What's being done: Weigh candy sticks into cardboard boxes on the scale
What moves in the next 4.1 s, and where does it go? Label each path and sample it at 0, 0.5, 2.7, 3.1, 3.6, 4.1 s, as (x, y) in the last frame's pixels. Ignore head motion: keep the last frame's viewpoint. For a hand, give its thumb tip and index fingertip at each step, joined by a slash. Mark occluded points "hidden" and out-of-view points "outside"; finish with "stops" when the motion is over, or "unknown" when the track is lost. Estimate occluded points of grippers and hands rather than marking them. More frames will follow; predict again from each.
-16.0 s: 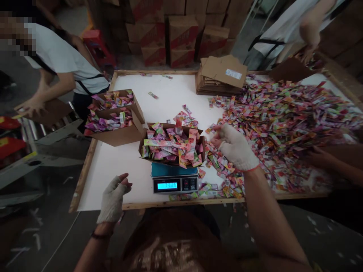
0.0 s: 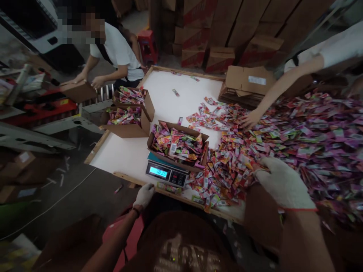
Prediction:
open cardboard box of candy sticks: (286, 225) (286, 225) hidden hidden (219, 170) hidden
orange candy stick: (250, 177) (241, 166) hidden hidden hidden hidden
left hand: (153, 187)/(154, 188) (138, 139)/(139, 141) (226, 152)/(225, 152) unknown

